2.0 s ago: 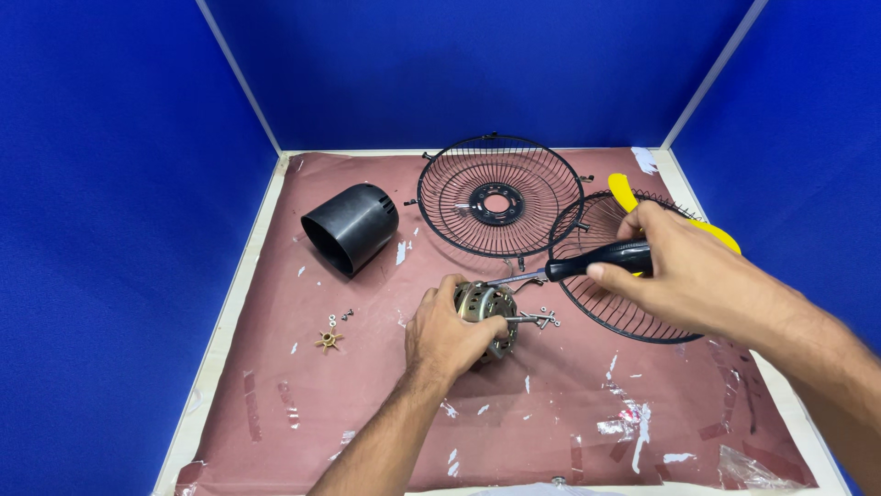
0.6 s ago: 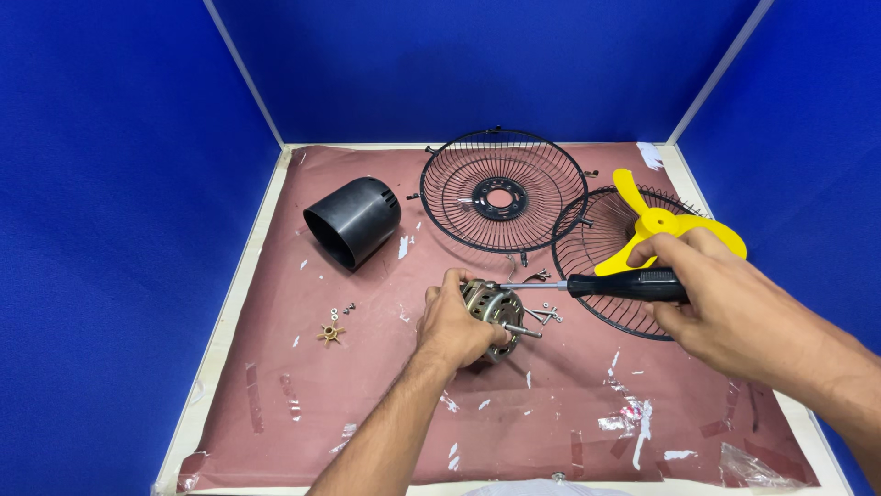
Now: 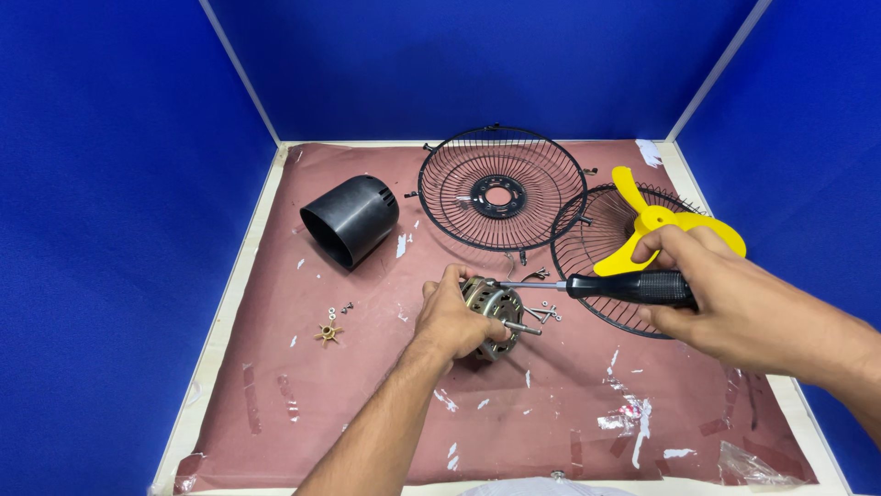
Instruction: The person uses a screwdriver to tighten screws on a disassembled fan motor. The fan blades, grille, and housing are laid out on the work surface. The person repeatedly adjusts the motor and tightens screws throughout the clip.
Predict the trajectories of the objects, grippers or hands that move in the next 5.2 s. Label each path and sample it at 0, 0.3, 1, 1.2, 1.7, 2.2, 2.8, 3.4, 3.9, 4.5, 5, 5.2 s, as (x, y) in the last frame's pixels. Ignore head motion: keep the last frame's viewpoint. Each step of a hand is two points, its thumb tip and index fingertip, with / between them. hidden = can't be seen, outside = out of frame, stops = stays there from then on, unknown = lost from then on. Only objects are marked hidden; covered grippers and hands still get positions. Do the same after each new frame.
black-handled screwdriver: (589, 287) (585, 285) (583, 283) (586, 265) (577, 281) (584, 273) (591, 274) (579, 274) stops
right hand: (637, 309)/(636, 253) (638, 262)/(645, 271) (620, 299)/(631, 244) (635, 284)/(641, 247) (618, 306)/(612, 255) (618, 284)/(622, 239) (633, 282)/(641, 252) (627, 288)/(637, 257) (614, 282)/(629, 245) (630, 266)/(648, 252) (611, 288)/(622, 247) (620, 246)/(654, 252)

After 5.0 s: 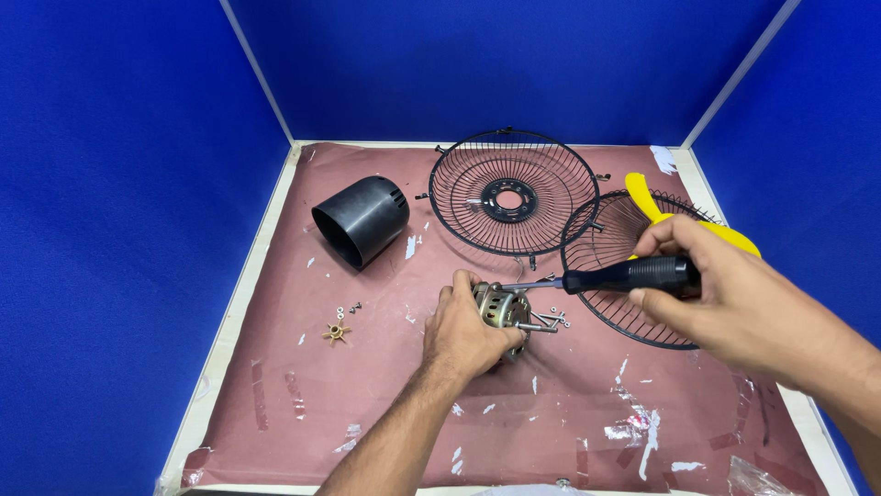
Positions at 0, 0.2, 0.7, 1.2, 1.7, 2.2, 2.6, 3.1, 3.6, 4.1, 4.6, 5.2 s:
black-handled screwdriver: (589, 280) (594, 276) (595, 275) (591, 263) (601, 273) (603, 273) (606, 285) stops
right hand: (630, 296)/(641, 255) (639, 253)/(674, 261) (656, 267)/(677, 264) (644, 254)/(660, 240) (659, 283)/(684, 261) (642, 286)/(648, 240) (636, 302)/(641, 235) (650, 307)/(660, 249) (651, 298)/(659, 251) (641, 290)/(663, 251) (651, 293)/(672, 270) (645, 288)/(656, 252)

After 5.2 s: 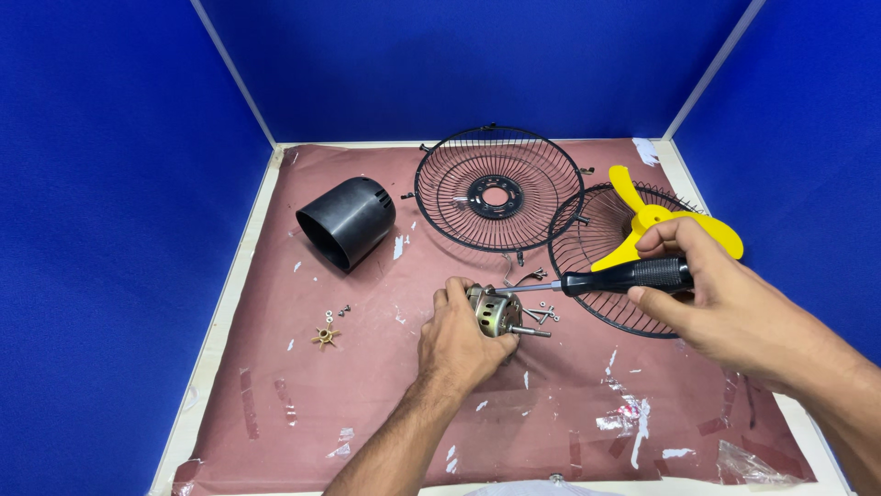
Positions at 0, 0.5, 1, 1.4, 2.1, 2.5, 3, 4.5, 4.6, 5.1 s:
right hand: (624, 283)/(634, 246) (619, 295)/(627, 249) (622, 288)/(647, 253) (640, 279)/(655, 274) (630, 270)/(649, 286) (638, 274)/(655, 284) (637, 261)/(659, 268) (621, 304)/(638, 267) (630, 290)/(638, 253) (616, 315)/(629, 266)

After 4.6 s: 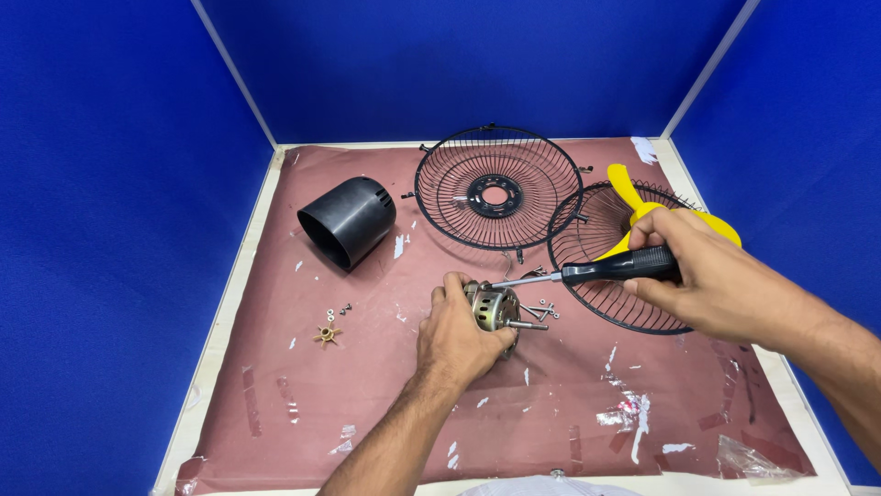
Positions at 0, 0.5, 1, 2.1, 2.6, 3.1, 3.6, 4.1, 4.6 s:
black-handled screwdriver: (584, 271) (585, 287) (585, 296) (585, 303) (588, 315) (581, 335) (585, 325) (581, 330) (584, 317)
right hand: (629, 285)/(636, 248) (614, 310)/(628, 261) (631, 280)/(639, 287) (626, 337)/(626, 292) (603, 354)/(620, 312) (604, 348)/(628, 374) (604, 351)/(602, 321) (590, 339)/(605, 354) (592, 340)/(582, 303)

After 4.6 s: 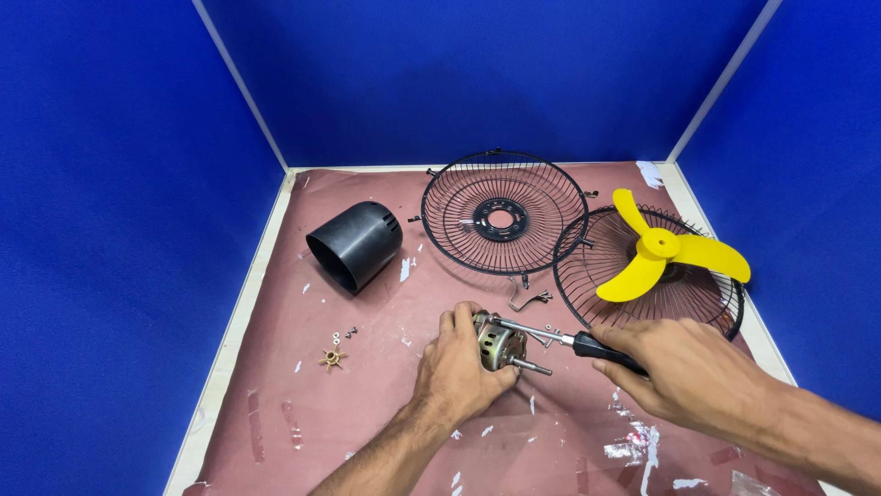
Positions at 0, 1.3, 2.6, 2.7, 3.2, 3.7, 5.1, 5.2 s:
metal fan motor: (496, 346) (493, 351) (478, 345) (470, 343) (456, 357) (465, 383) (467, 356) (465, 360)
black-handled screwdriver: (588, 346) (589, 342) (630, 342) (615, 349) (606, 371) (584, 348) stops
left hand: (510, 374)/(474, 312) (508, 380)/(479, 317) (501, 359)/(444, 311) (493, 350)/(434, 314) (478, 371)/(401, 330) (458, 362)/(446, 369) (455, 358)/(444, 339) (453, 367)/(437, 340)
right hand: (597, 369)/(586, 331) (591, 360)/(593, 329) (605, 331)/(612, 329) (576, 341)/(593, 353) (577, 357)/(569, 349) (551, 347)/(549, 334) (546, 324)/(543, 326) (539, 324)/(539, 328)

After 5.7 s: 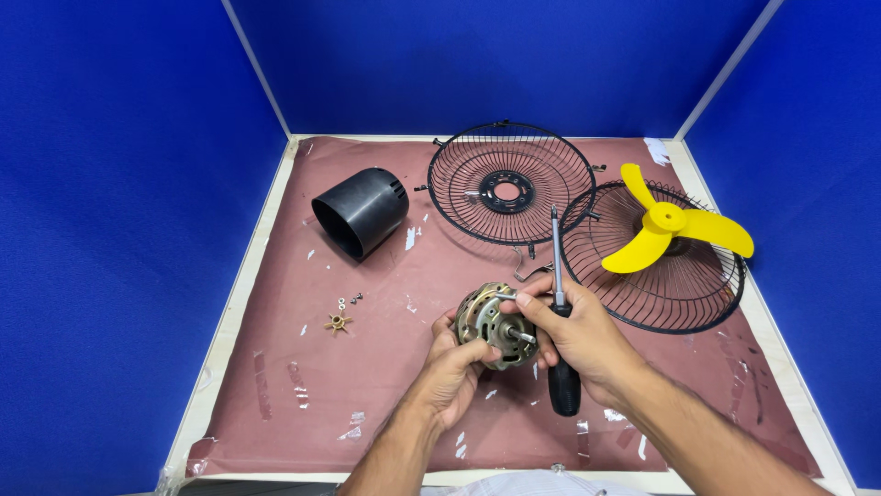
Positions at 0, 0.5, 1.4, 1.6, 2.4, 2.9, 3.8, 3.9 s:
metal fan motor: (496, 325) (497, 326) (496, 334) (497, 333) (506, 347) stops
black-handled screwdriver: (562, 317) (560, 322) (536, 301) (535, 300) (555, 322) (559, 327) (585, 290) (576, 288)
left hand: (493, 351)/(467, 306) (501, 347)/(481, 294) (503, 367)/(459, 295) (503, 367)/(467, 289) (510, 393)/(499, 308) (532, 358)/(501, 301) (520, 330)/(499, 312) (521, 330)/(493, 304)
right hand: (522, 299)/(522, 302) (522, 306)/(523, 310) (504, 312)/(516, 314) (503, 313)/(514, 308) (512, 340)/(534, 337) (508, 322)/(535, 331) (560, 299)/(567, 299) (554, 300)/(562, 293)

